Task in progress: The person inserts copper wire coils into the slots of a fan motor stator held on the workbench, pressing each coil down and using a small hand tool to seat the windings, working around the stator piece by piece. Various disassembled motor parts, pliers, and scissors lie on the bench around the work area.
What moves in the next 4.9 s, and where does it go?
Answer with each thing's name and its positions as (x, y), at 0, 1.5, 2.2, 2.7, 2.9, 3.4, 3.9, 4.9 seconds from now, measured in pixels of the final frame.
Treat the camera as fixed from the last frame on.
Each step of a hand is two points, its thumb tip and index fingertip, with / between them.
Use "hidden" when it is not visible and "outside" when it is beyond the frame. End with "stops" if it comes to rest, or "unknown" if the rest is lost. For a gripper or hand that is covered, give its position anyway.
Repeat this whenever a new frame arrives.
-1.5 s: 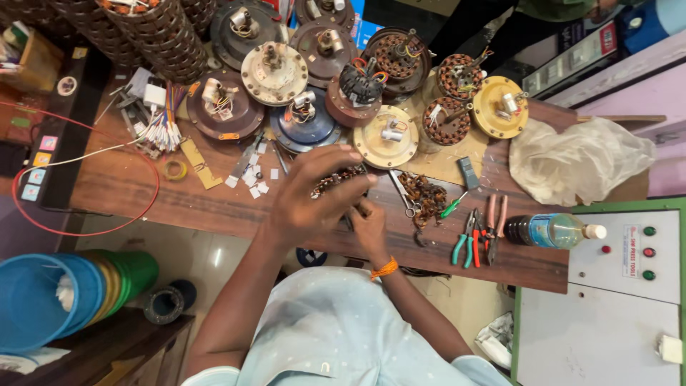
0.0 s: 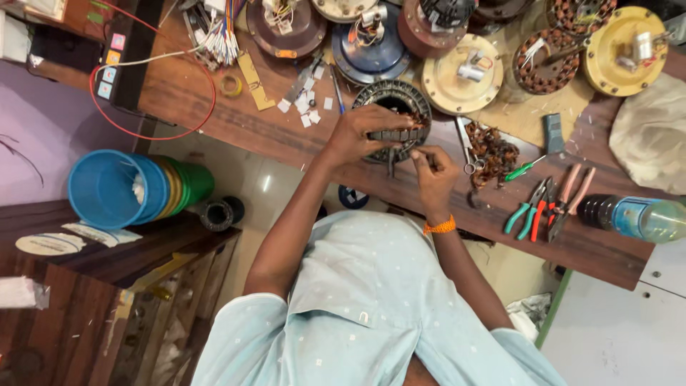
fan stator with copper windings and steel shaft: (392, 133) (392, 155) (389, 158) (390, 130) (381, 126) (378, 129) (382, 125) (371, 107)
left hand: (399, 145)/(410, 120) (384, 151)/(390, 143) (399, 169)/(395, 146) (408, 122)/(408, 113) (384, 123)/(388, 115) (378, 140)/(380, 120) (394, 138)/(387, 113) (372, 111)/(374, 95)
right hand: (412, 146)/(412, 148) (399, 171)/(402, 171) (415, 162)/(419, 158) (407, 105)/(416, 101) (392, 124)/(398, 123) (397, 147)/(398, 150) (401, 115)/(406, 111) (391, 125)/(391, 128)

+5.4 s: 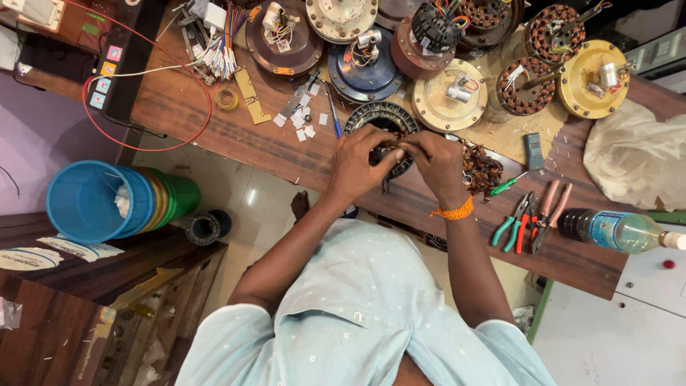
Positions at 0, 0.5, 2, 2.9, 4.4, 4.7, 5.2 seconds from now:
left hand: (401, 153)/(394, 138) (396, 142)/(399, 134) (386, 148)/(394, 142) (391, 172)/(395, 144) (385, 147)/(389, 139) (381, 159)/(388, 150) (386, 158)/(393, 150)
right hand: (402, 141)/(408, 138) (404, 142)/(412, 139) (389, 175)/(392, 180) (401, 181)/(398, 180) (395, 150)/(403, 149) (387, 183)/(391, 185) (390, 184)/(390, 184)

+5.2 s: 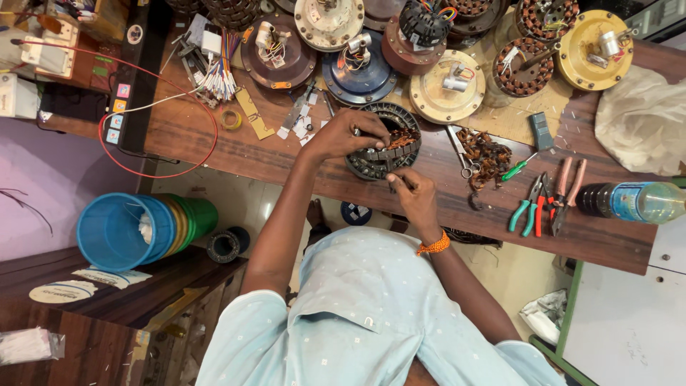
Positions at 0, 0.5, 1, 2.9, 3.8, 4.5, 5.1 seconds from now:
fan stator with copper windings and steel shaft: (387, 151) (392, 155) (390, 159) (393, 168) stops
left hand: (382, 148)/(388, 139) (404, 165)/(400, 145) (405, 167)/(400, 148) (402, 184)/(397, 164) (392, 183)/(398, 160) (395, 181)/(397, 157) (392, 176)/(399, 155)
right hand: (390, 174)/(392, 174) (422, 157)/(424, 153) (412, 144)/(414, 138) (564, 276)/(572, 279) (404, 190)/(402, 181) (402, 192)/(394, 192) (481, 146)/(481, 134)

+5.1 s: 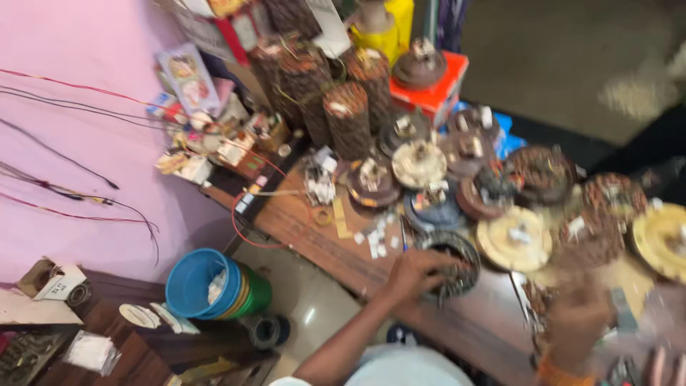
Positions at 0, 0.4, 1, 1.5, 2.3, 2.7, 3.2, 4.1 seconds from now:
right hand: (539, 269)/(541, 261) (608, 204)/(583, 205) (485, 287)/(473, 284) (442, 291)/(447, 285) (456, 310)/(459, 308) (462, 299)/(452, 293) (454, 291)/(450, 284) (449, 298)/(450, 289)

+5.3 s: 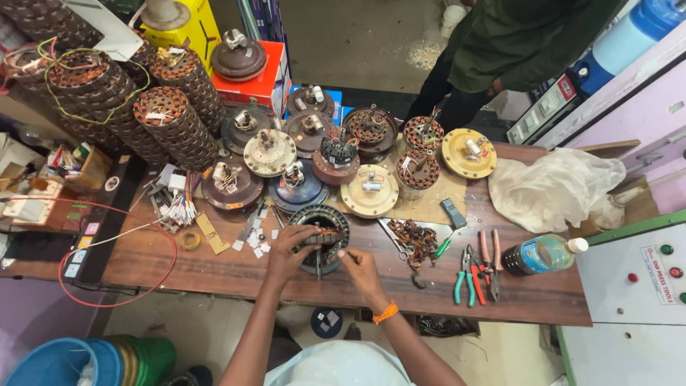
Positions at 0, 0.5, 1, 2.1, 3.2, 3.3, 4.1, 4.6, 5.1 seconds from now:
fan stator with copper windings and steel shaft: (318, 238) (321, 241) (323, 247) (324, 252) stops
left hand: (320, 245)/(319, 225) (321, 248)/(322, 230) (321, 251)/(322, 235) (329, 260)/(321, 243) (314, 246)/(320, 240) (313, 245)/(319, 238) (328, 253)/(321, 236) (328, 239)/(329, 237) (313, 252)/(317, 246)
right hand: (333, 245)/(327, 254) (335, 252)/(330, 255) (334, 259)/(329, 258) (341, 245)/(339, 242) (323, 263)/(327, 263) (320, 267)/(323, 267) (332, 238)/(334, 234) (330, 223)/(333, 219) (329, 266)/(331, 271)

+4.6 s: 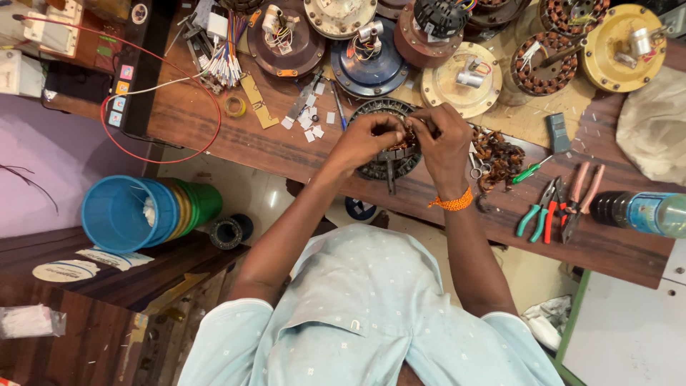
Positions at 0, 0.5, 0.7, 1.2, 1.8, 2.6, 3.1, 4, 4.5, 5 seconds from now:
fan stator with copper windings and steel shaft: (390, 151) (390, 153) (389, 152) (388, 150) (386, 148) (382, 150) (376, 142) (381, 141) stops
left hand: (401, 138)/(402, 135) (382, 152)/(387, 145) (384, 149)/(387, 141) (396, 160)/(391, 140) (405, 147)/(401, 131) (392, 143)/(393, 131) (381, 132)/(385, 128) (390, 134)/(384, 127) (381, 128)/(378, 124) (391, 147)/(387, 124)
right hand: (411, 120)/(417, 116) (395, 169)/(395, 174) (390, 169)/(389, 171) (414, 148)/(416, 143) (413, 139)/(413, 135) (400, 152)/(404, 149) (391, 159)/(387, 160) (383, 153)/(379, 158) (380, 154)/(376, 156) (401, 158)/(400, 158)

